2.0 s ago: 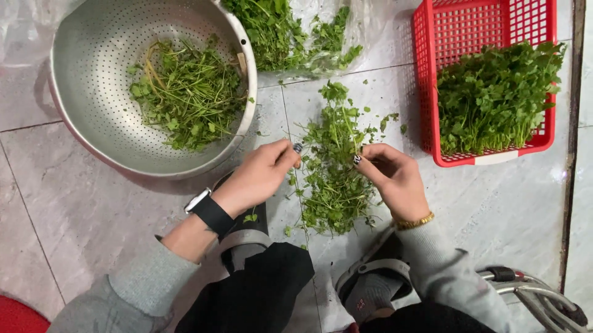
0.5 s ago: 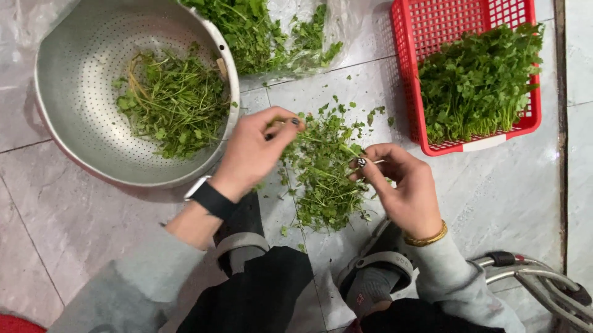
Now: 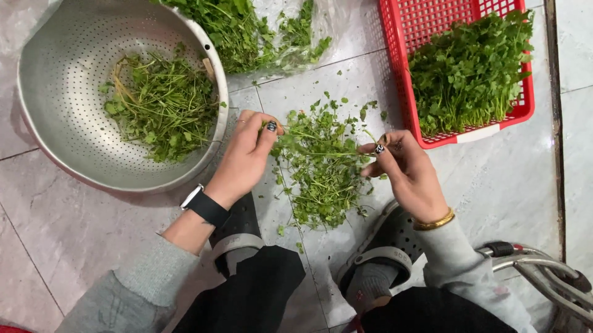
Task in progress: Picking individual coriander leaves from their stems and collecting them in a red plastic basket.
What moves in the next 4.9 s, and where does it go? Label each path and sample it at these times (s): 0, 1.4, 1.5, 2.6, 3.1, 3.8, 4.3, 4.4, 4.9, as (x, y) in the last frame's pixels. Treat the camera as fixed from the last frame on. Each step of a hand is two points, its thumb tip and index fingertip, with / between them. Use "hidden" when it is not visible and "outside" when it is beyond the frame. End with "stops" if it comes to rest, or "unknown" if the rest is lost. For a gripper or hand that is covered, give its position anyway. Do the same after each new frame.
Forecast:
small bunch of coriander leaves: (276, 146) (246, 124) (252, 127) (296, 151) (300, 134) (271, 163) (240, 167) (233, 168) (132, 95)
coriander sprig with stems: (338, 151) (351, 150) (354, 151) (356, 162) (363, 167) (340, 192) hidden hidden hidden
left hand: (270, 127)/(282, 132) (218, 75)/(229, 75) (241, 86)/(252, 82) (315, 153)/(320, 150) (302, 141)/(310, 132) (273, 142)/(287, 144) (236, 134)/(252, 143) (219, 130)/(239, 137) (101, 63)/(124, 59)
right hand: (380, 150)/(379, 146) (388, 161)/(396, 148) (386, 164)/(393, 150) (372, 173)/(375, 158) (379, 171)/(380, 160) (341, 206)/(338, 185) (295, 132)/(287, 130) (295, 131)/(288, 130) (343, 152)/(335, 145)

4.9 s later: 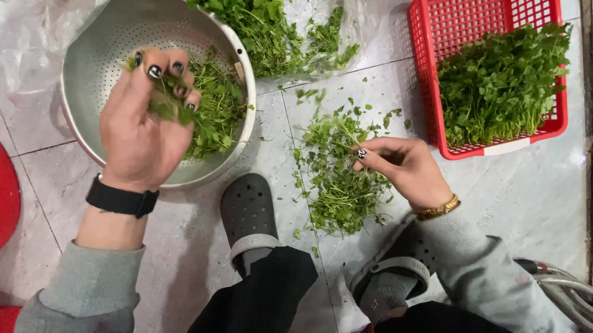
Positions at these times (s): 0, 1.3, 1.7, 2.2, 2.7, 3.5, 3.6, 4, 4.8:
small bunch of coriander leaves: (170, 97) (276, 135) (272, 127) hidden hidden hidden hidden hidden (255, 178)
coriander sprig with stems: (341, 134) (363, 164) (355, 157) (357, 158) (354, 163) (356, 216) (355, 221) (345, 232) hidden
left hand: (144, 67)/(166, 63) (341, 164)/(357, 155) (336, 157)/(348, 150) (345, 168)/(344, 160) (339, 173)/(344, 167) (327, 188)/(334, 176) (328, 202)/(336, 189) (310, 194)/(320, 197) (262, 134)/(272, 137)
right hand: (363, 160)/(355, 152) (369, 181)/(357, 177) (375, 184)/(363, 182) (367, 187)/(357, 189) (362, 191)/(351, 188) (360, 224)/(353, 222) (360, 227)/(351, 227) (346, 233)/(335, 234) (343, 162)/(344, 158)

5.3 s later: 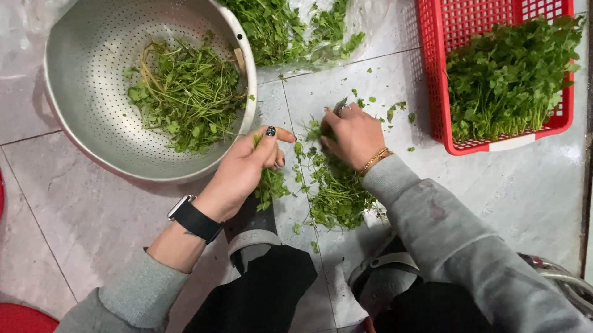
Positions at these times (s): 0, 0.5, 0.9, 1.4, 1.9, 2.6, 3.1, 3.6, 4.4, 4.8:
small bunch of coriander leaves: (269, 182) (267, 178) (272, 179) (275, 181) (277, 181) (278, 183) (280, 188) (272, 187) (278, 186) (310, 155)
pile of loose coriander scraps: (341, 185) (349, 169) (348, 162) (351, 167) (357, 184) stops
left hand: (267, 134)/(291, 140) (260, 127)/(283, 134) (264, 127)/(288, 136) (267, 129)/(291, 141) (271, 129)/(294, 141) (271, 132)/(295, 142) (278, 133)/(302, 146) (274, 138)/(288, 146) (280, 134)/(296, 144) (328, 124)/(338, 127)
right hand: (327, 138)/(329, 126) (370, 136)/(374, 100) (344, 197)/(336, 179) (328, 201)/(325, 193) (365, 112)/(361, 109) (377, 111)/(374, 110) (381, 151)/(378, 143) (498, 113)/(492, 110) (373, 175)/(369, 154) (377, 191)/(373, 182)

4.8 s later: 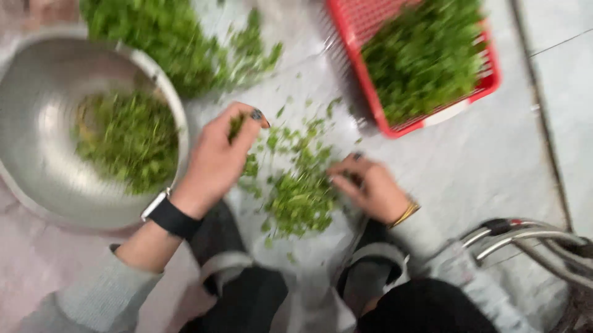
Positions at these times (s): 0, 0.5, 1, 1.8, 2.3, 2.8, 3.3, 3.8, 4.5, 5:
pile of loose coriander scraps: (300, 190) (300, 190) (300, 190) (300, 190) (290, 182) (274, 171) (267, 171) (270, 167) (267, 182) (213, 169)
left hand: (256, 126)/(269, 127) (400, 154)/(408, 124) (445, 132)/(482, 113) (258, 220)/(253, 175) (283, 225)/(305, 174) (257, 198)/(270, 157) (259, 213)/(264, 158) (279, 209)/(249, 143) (257, 182)/(266, 159) (193, 184)/(194, 152)
right hand: (332, 182)/(329, 175) (317, 230)/(310, 221) (366, 214)/(361, 202) (333, 188)/(340, 157) (351, 179)/(349, 169) (302, 194)/(301, 175) (293, 165)/(292, 125) (330, 164)/(338, 126) (262, 198)/(260, 173) (311, 149)/(302, 131)

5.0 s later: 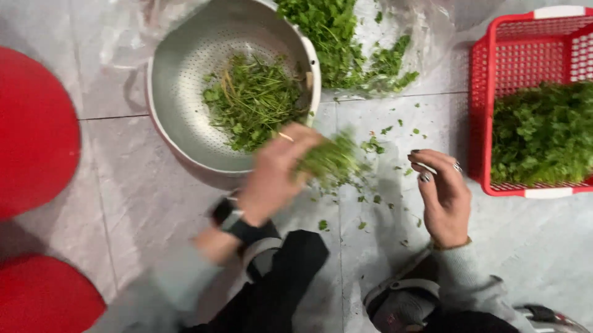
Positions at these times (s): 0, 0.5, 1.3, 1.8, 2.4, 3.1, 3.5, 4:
pile of loose coriander scraps: (329, 159) (248, 102) stops
small clump of coriander bits: hidden (344, 178) (346, 199) (355, 195) (342, 181) (345, 185) (347, 183) (356, 182)
left hand: (301, 165)/(322, 139) (234, 140)/(222, 87) (331, 186)/(331, 174) (347, 192)/(348, 177) (327, 169)/(330, 151) (330, 172)/(339, 163) (332, 197)/(342, 163) (343, 197)/(371, 172)
right hand: (422, 172)/(416, 154) (357, 181)/(364, 145) (397, 221)/(411, 213) (399, 215)/(403, 195) (360, 212)/(357, 197) (368, 191)/(358, 185) (375, 193)/(373, 190) (416, 193)/(401, 196)

